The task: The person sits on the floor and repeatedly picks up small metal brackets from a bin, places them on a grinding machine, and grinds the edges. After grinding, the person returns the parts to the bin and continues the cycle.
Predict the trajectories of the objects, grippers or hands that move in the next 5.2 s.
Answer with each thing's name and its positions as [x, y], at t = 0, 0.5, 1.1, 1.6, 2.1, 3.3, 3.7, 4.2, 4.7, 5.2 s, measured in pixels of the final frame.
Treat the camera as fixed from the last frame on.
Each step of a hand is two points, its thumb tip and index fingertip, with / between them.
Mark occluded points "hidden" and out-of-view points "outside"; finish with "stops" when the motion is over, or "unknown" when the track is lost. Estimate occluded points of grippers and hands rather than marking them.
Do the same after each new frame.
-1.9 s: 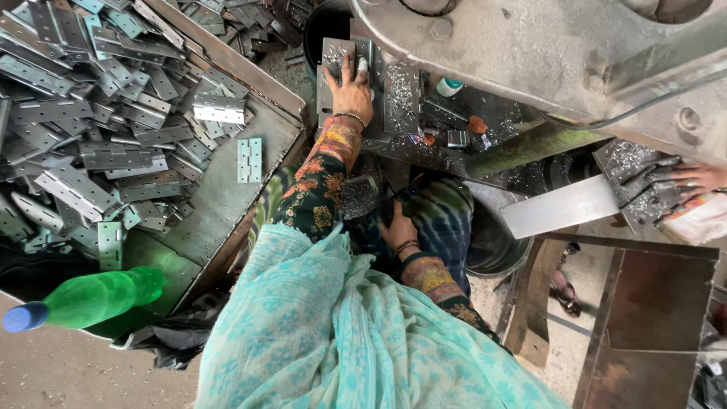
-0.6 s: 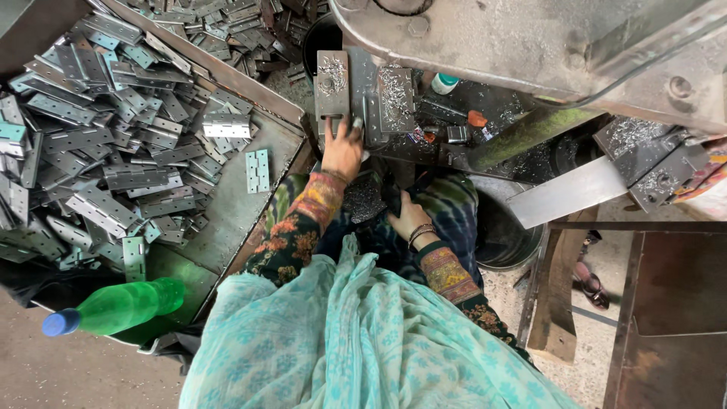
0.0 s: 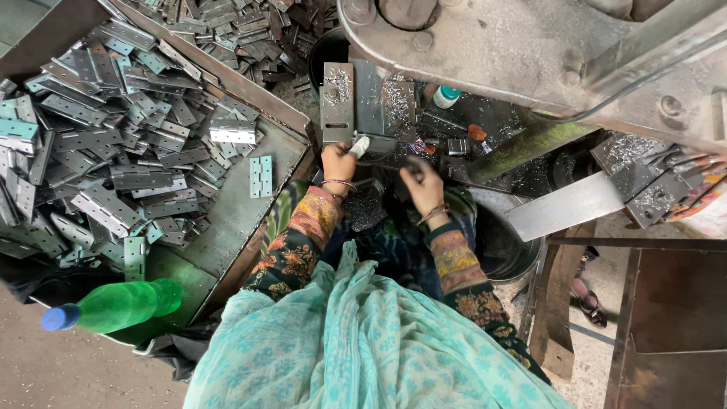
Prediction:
steel butt hinge: [381, 151] [375, 129] [359, 111] [360, 107] [359, 104] [360, 98] [362, 97] [358, 87] [356, 83] [356, 74]
metal crank lever with black grip: [369, 182] [369, 182] [372, 175] [379, 184] [379, 190] [374, 181] [383, 188] [372, 184] [370, 184] [374, 191]
left hand: [359, 146]/[354, 147] [345, 124]/[336, 100] [362, 138]/[357, 133] [365, 137]/[360, 131] [368, 137]/[358, 136] [360, 132]/[357, 129] [360, 132]/[358, 126] [356, 118]/[354, 114] [349, 121]/[350, 117] [355, 108]/[356, 99]
right hand: [403, 172]/[409, 159] [391, 151]/[394, 139] [382, 209]/[391, 182] [382, 225]/[398, 197] [381, 223]/[397, 202] [383, 220]/[400, 194] [379, 229]/[395, 207] [380, 225]/[395, 200] [379, 226]/[395, 199] [378, 226]/[394, 205]

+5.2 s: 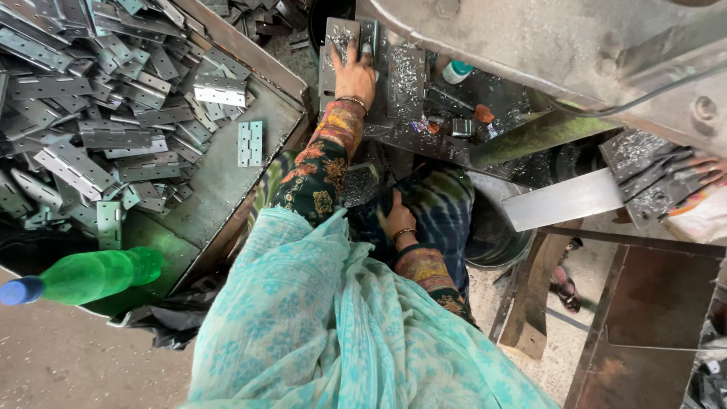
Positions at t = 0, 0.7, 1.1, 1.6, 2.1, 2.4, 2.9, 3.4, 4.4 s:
steel butt hinge: [250, 143] [243, 136] [240, 139] [348, 99] [365, 100] [368, 98] [371, 85] [370, 74] [367, 56]
metal crank lever with black grip: [376, 170] [358, 162] [356, 163] [373, 165] [376, 166] [377, 167] [380, 176] [376, 168] [367, 173]
left hand: [366, 79]/[369, 69] [259, 146]/[243, 133] [247, 141]/[219, 130] [352, 127]/[363, 109] [371, 135]/[368, 112] [373, 128]/[364, 115] [368, 117]/[366, 101] [367, 108]/[367, 88] [362, 86]/[366, 68]

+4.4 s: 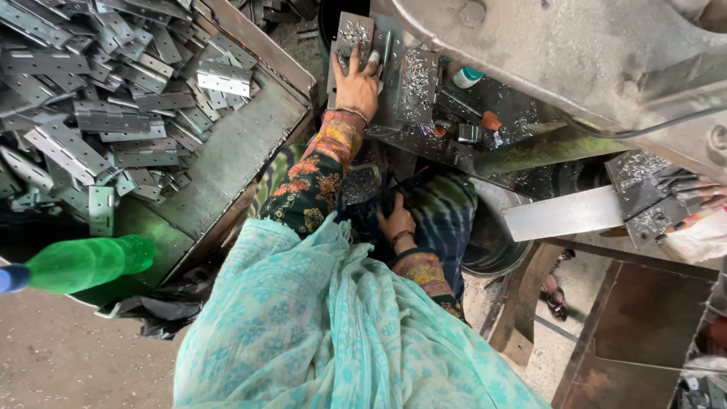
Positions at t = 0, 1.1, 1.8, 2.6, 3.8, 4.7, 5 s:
steel butt hinge: [385, 52] [384, 55] [382, 125] [377, 94] [382, 72] [387, 52] [383, 47]
metal crank lever with black grip: [375, 170] [374, 161] [387, 162] hidden [379, 161] [376, 170] [376, 162]
left hand: [377, 82]/[381, 64] [365, 99]/[371, 84] [378, 144]/[377, 130] [363, 119]/[360, 96] [379, 106]/[373, 92] [371, 88]/[375, 73] [372, 79]/[376, 61]
right hand: [378, 212]/[399, 192] [384, 208]/[403, 188] [396, 180]/[415, 161] [381, 138]/[374, 112] [383, 209]/[403, 185] [377, 210]/[398, 190] [382, 210]/[403, 184]

